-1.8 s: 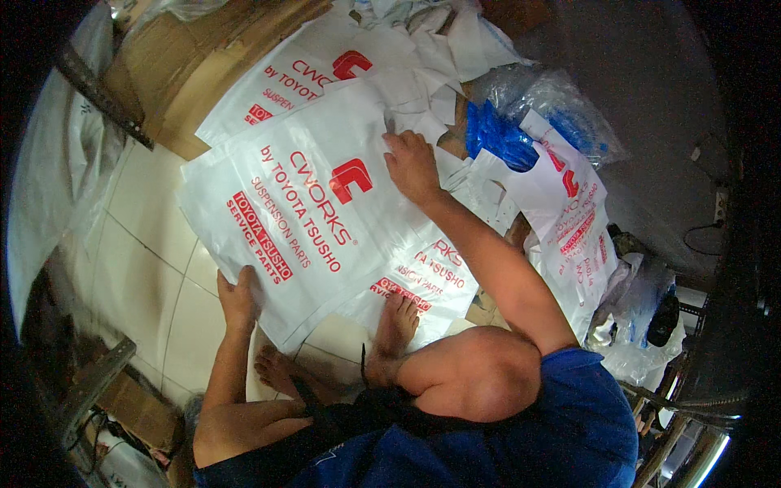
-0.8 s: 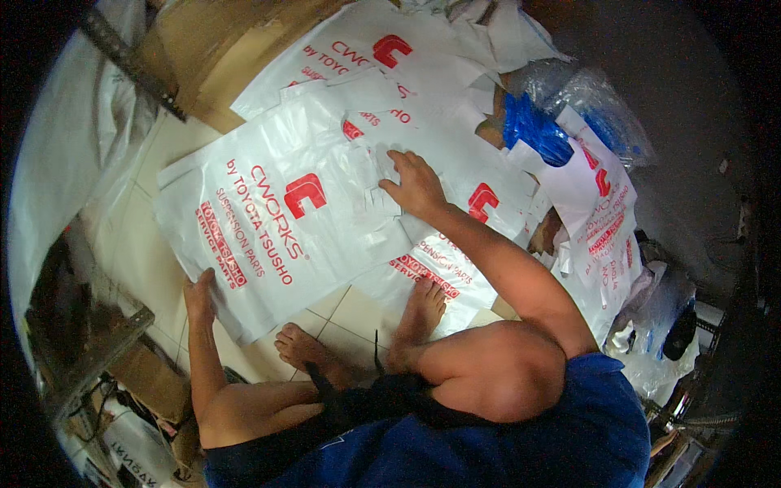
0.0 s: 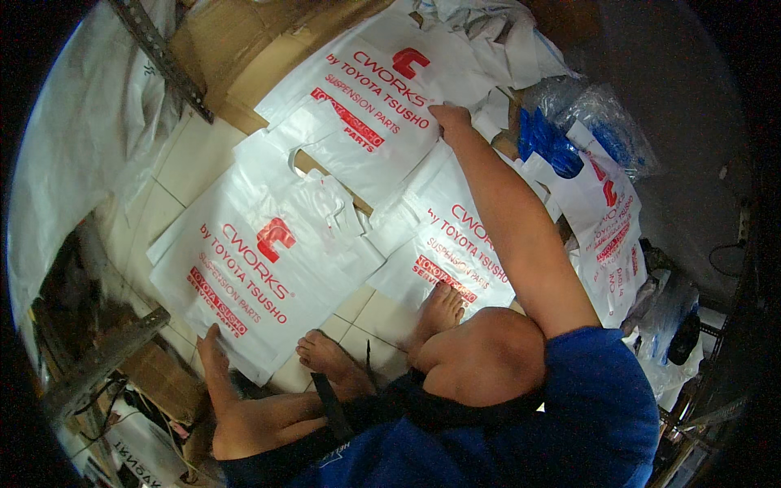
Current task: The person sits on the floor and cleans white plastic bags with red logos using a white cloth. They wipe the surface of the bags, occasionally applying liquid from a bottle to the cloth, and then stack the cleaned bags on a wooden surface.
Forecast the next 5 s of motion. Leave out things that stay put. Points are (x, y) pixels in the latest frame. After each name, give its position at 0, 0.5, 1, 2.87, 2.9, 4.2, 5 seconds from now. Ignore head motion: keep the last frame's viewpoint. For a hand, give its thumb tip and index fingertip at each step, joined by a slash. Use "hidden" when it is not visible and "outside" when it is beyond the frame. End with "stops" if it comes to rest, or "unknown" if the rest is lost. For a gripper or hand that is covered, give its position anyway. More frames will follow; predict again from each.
white plastic bag with red logo: (376, 95) (377, 91) (371, 91) (505, 202) (499, 190) stops
white plastic bag with red logo: hidden hidden hidden hidden hidden (344, 179) (308, 167)
right hand: (420, 112)/(433, 108) (428, 113)/(448, 110) (432, 108)/(462, 106) (509, 188)/(523, 172) (481, 183)/(490, 162) (341, 154)/(350, 148) (363, 93)/(372, 88)

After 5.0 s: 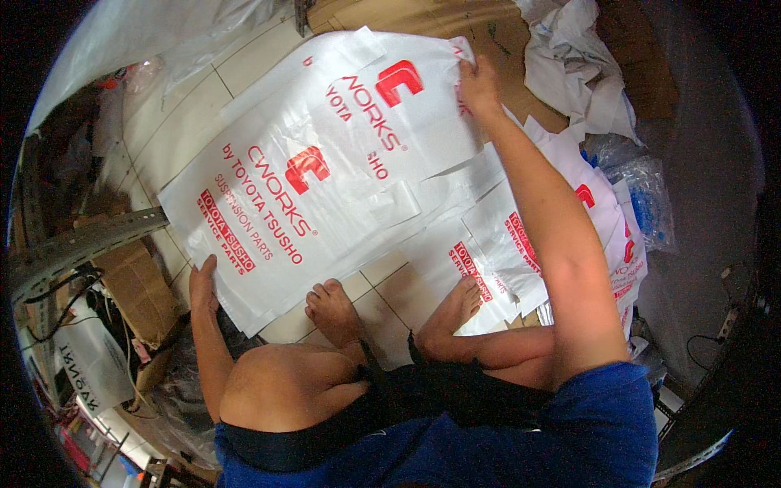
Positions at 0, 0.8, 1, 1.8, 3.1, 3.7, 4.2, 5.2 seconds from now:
stack of white plastic bags with red logos: (278, 195) (278, 203) (295, 187) (283, 187) (274, 191) (276, 190) (300, 183) (288, 191)
white plastic bag with red logo: (372, 107) (496, 37) (519, 43) (492, 47) stops
left hand: (212, 256)/(209, 248) (209, 265)/(207, 261) (221, 251)/(219, 246) (215, 258)/(214, 250) (214, 256)/(202, 245) (209, 254)/(181, 247) (204, 255)/(200, 250) (206, 260)/(198, 252)
right hand: (462, 59)/(470, 56) outside/(603, 6) (610, 16)/(624, 19) (396, 126)/(392, 111) (360, 200)/(354, 152) (362, 164)/(377, 140) (393, 144)/(400, 136) (361, 177)/(353, 159)

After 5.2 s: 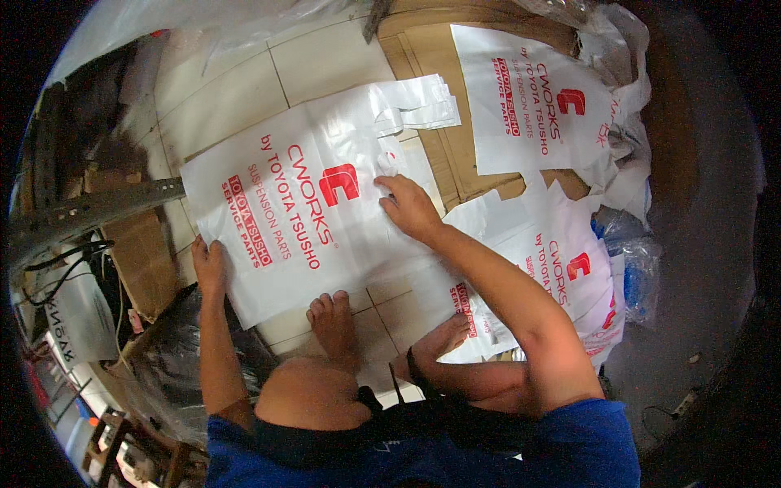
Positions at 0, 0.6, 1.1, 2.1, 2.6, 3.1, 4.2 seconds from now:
stack of white plastic bags with red logos: (307, 195) (313, 202) (308, 218) stops
left hand: (213, 244)/(206, 233) (211, 266)/(195, 254) (328, 469)/(323, 456) (328, 441)/(312, 444) (313, 430)/(302, 435) unknown
right hand: (385, 203)/(380, 182) (398, 196)/(396, 160) (412, 201)/(408, 178) (476, 365)/(476, 356) (463, 429)/(465, 426) (492, 411)/(496, 408) (537, 416)/(542, 414)

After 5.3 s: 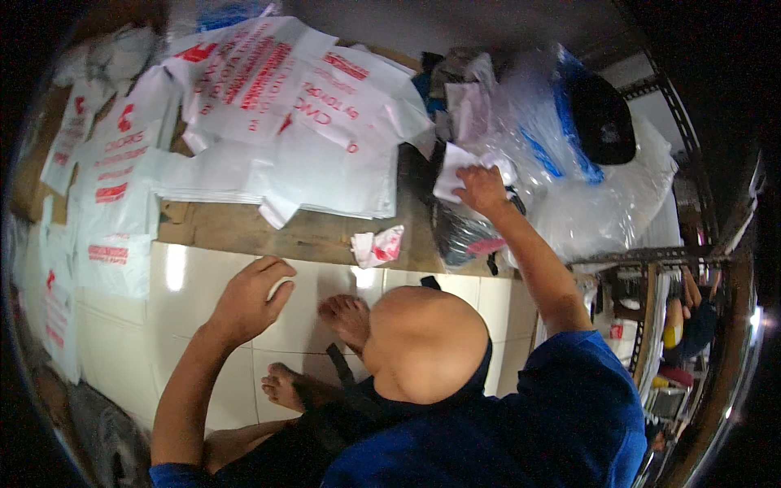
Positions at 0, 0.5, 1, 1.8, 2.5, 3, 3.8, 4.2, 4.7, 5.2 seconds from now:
white wiping cloth: (459, 171) (459, 174) (464, 163) (471, 119) (312, 102) (82, 269) outside (147, 483) (124, 426) (81, 381)
white cloth scrap: hidden hidden hidden hidden hidden hidden (88, 358) (177, 361) hidden hidden
left hand: (288, 286)/(290, 276) (295, 286)/(293, 278) (295, 277)/(291, 271) (311, 222)/(306, 188) (297, 122)/(309, 122) (67, 281)/(76, 256) outside (110, 472)/(108, 464) (99, 410)/(94, 388) (85, 398)/(76, 377)
right hand: (462, 192)/(464, 181) (473, 188)/(473, 187) (483, 172)/(487, 174) (491, 91)/(492, 81) (382, 33)/(360, 40) (107, 266)/(104, 256) (45, 313)/(56, 334) (124, 320)/(138, 325) (316, 144)/(324, 109) (79, 345)/(70, 335)

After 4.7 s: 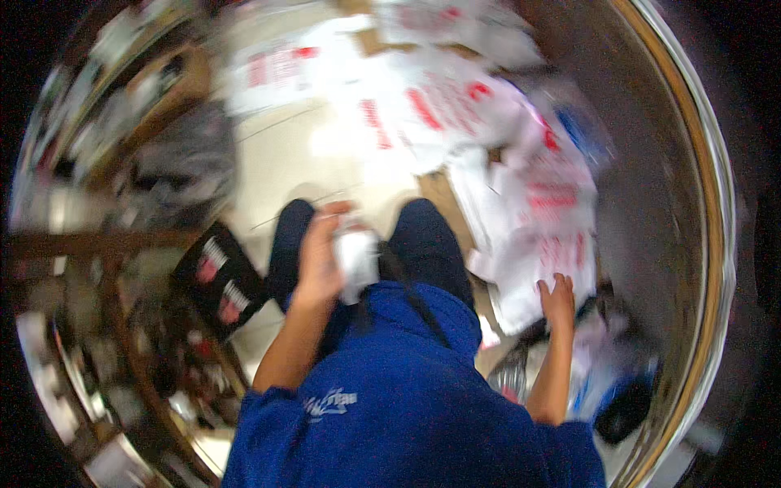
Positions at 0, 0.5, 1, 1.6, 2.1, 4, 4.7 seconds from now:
white wiping cloth: (355, 259) (364, 200) (388, 209) (343, 196) (365, 213) (309, 172) (305, 178)
pale green plastic bottle: hidden hidden hidden (158, 259) (182, 248) (256, 134) (263, 114)
left hand: (335, 218)/(346, 206) (331, 197)/(335, 177) (165, 243)/(144, 263) (163, 277)/(141, 281) (204, 246)/(171, 239) (296, 132)/(272, 116) (294, 128)/(286, 101)
right hand: (541, 285)/(559, 274) (387, 195)/(380, 174) (384, 216)/(382, 206) (339, 194)/(343, 179) (362, 213)/(362, 196) (322, 153)/(318, 140) (316, 142)/(307, 136)

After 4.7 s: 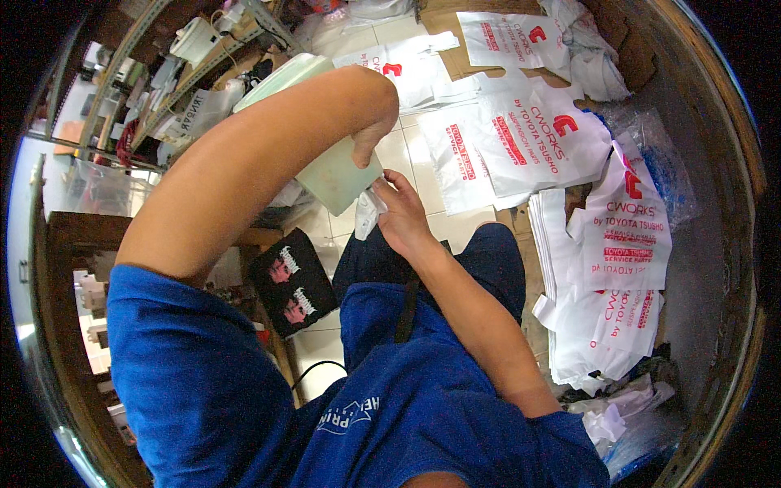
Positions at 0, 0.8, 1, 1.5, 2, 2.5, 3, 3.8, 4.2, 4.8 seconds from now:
white wiping cloth: (369, 212) (379, 185) (374, 177) (365, 181) (355, 184) (351, 192) (342, 211) (404, 220) (416, 181) (470, 73)
pale green plastic bottle: (325, 152) (347, 79) (348, 69) (355, 71) (340, 74) (317, 86) (269, 243) (224, 281) (232, 273) hidden
left hand: (354, 170)/(348, 138) (364, 106)/(321, 66) (353, 96)/(313, 59) (354, 101)/(317, 61) (339, 102)/(302, 65) (314, 113)/(278, 88) (256, 257)/(269, 246) (232, 275)/(241, 262) (244, 287)/(258, 277) (353, 130)/(357, 133)
right hand: (380, 179)/(373, 170) (396, 151)/(387, 137) (389, 154)/(375, 139) (385, 153)/(370, 139) (375, 153)/(358, 142) (363, 158)/(350, 149) (344, 194)/(337, 188) (404, 203)/(400, 201) (419, 169)/(418, 167) (465, 65)/(467, 67)

